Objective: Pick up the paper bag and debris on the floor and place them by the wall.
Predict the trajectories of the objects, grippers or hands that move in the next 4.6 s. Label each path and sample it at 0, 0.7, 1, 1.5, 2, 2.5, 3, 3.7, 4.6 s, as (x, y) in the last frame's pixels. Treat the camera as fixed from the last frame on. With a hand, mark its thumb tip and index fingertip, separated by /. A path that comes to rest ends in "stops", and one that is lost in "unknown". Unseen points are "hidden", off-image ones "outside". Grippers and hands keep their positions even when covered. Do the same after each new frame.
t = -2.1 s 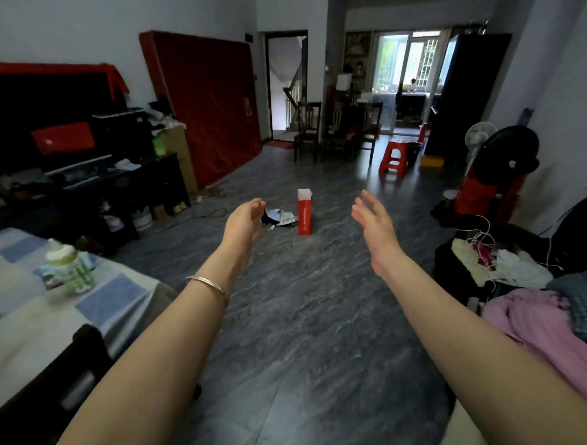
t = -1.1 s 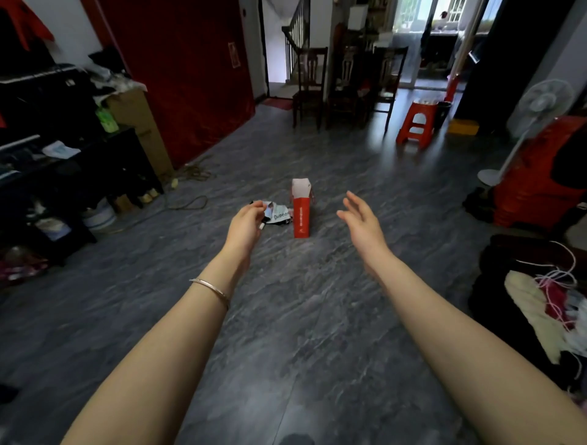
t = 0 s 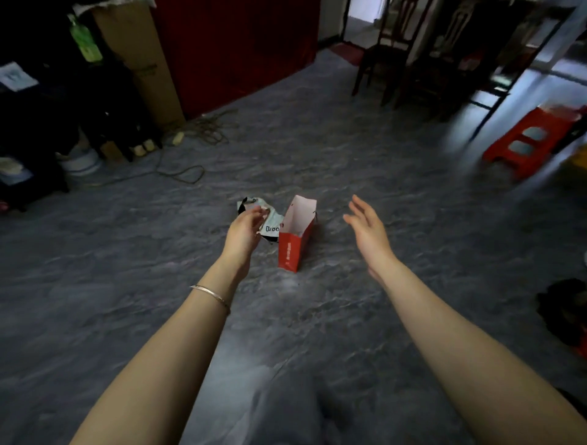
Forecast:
red paper bag: (297, 232) (297, 232) (297, 232) (297, 232) (298, 235) (298, 243) (293, 219) (293, 124) (299, 49)
left hand: (261, 218)/(271, 209) (284, 164)/(287, 160) (291, 158)/(293, 152) (298, 175)/(292, 176) (294, 211)/(292, 212) (298, 222)/(297, 230) (292, 192)/(289, 201) (297, 77)/(298, 85) (297, 1)/(298, 9)
right hand: (344, 214)/(351, 195) (331, 146)/(329, 137) (324, 138)/(318, 132) (319, 158)/(311, 155) (307, 192)/(301, 190) (311, 205)/(305, 205) (315, 174)/(306, 176) (331, 73)/(321, 75) (327, 8)/(321, 8)

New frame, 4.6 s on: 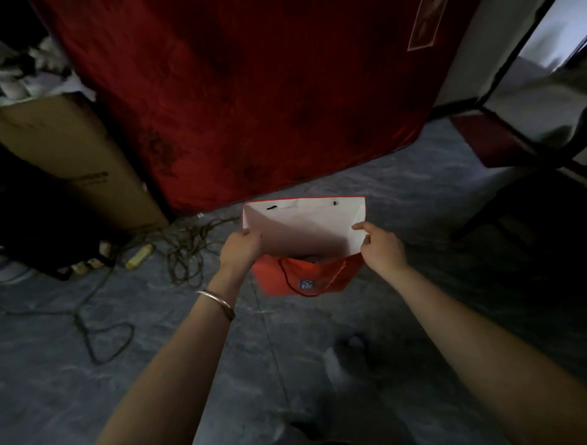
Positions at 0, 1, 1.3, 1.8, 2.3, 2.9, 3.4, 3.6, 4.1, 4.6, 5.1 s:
red paper bag: (305, 244) (348, 161) (348, 173) (351, 189) (348, 192) (344, 196) stops
left hand: (262, 226)/(266, 238) (340, 121)/(339, 131) (346, 135)/(341, 142) (348, 160)/(344, 164) (349, 163)/(345, 165) (334, 107)/(329, 103) (268, 53)/(251, 41) (224, 75)/(193, 62) outside unknown
right hand: (369, 235)/(354, 222) (393, 126)/(386, 122) (389, 135)/(382, 134) (380, 152)/(378, 152) (378, 153)/(374, 153) (361, 104)/(355, 97) (301, 59)/(291, 40) (258, 64)/(242, 36) (34, 235)/outside outside unknown

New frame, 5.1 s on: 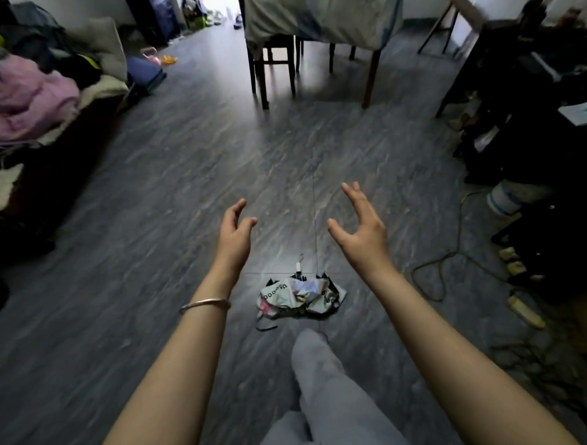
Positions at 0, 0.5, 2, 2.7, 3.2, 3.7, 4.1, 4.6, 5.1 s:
collapsed printed umbrella: (301, 295) (301, 295) (301, 292) (313, 282) (373, 251) outside outside hidden hidden
left hand: (252, 219)/(245, 200) (266, 182)/(263, 171) (295, 291)/(297, 289) (305, 283)/(311, 272) (364, 247)/(376, 238) (580, 311)/outside outside unknown
right hand: (330, 219)/(344, 184) (304, 187)/(316, 163) (293, 295)/(310, 289) (308, 289)/(314, 284) (365, 256)/(378, 245) (575, 327)/outside outside unknown

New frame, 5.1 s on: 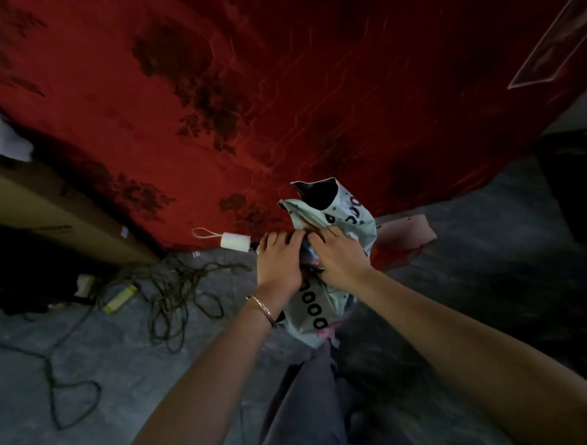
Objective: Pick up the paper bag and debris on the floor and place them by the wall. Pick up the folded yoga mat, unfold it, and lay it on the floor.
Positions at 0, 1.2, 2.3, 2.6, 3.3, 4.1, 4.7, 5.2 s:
collapsed printed umbrella: (319, 259) (329, 259) (333, 260) (333, 260) hidden hidden hidden hidden
left hand: (294, 257)/(303, 227) (324, 263)/(322, 256) (316, 217)/(303, 191) (281, 183)/(256, 150) outside unknown
right hand: (323, 263)/(313, 234) (332, 264)/(328, 257) (321, 215)/(320, 190) (292, 180)/(287, 144) outside unknown

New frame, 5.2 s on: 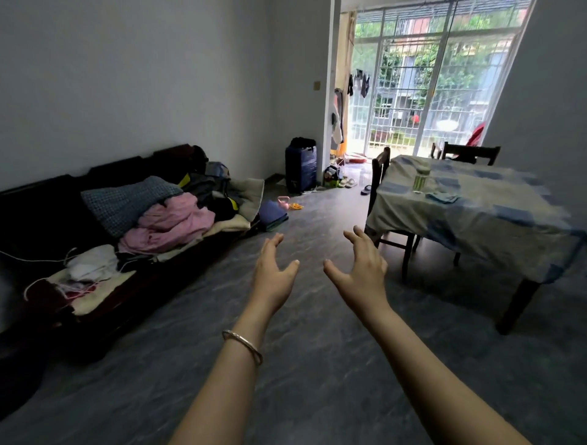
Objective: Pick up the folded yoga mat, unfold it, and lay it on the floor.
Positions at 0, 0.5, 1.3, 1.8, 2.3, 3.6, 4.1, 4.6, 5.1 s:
left hand: (296, 256)/(281, 230) (258, 193)/(250, 179) (265, 150)/(259, 143) (264, 137)/(259, 131) (265, 133)/(259, 129) (266, 135)/(259, 135) (265, 151)/(258, 152) (261, 186)/(256, 189) (266, 214)/(258, 221)
right hand: (324, 256)/(342, 228) (278, 190)/(289, 175) (283, 150)/(290, 141) (282, 138)/(287, 131) (282, 135)/(287, 130) (274, 133)/(275, 129) (273, 151)/(272, 149) (271, 186)/(271, 185) (274, 210)/(277, 207)

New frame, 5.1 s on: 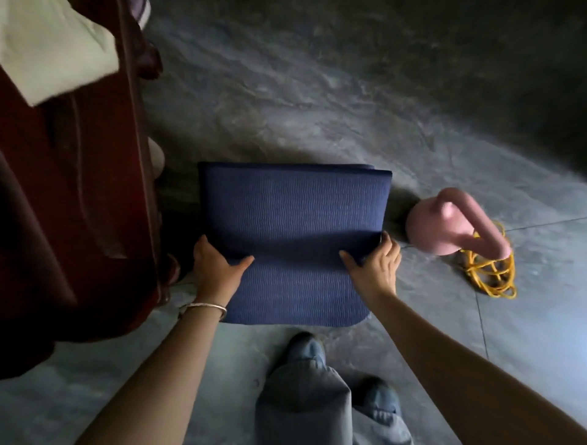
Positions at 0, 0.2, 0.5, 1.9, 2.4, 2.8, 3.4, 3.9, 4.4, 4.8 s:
right hand: (340, 252)/(383, 232) (336, 250)/(378, 236) (332, 249)/(364, 242) unknown

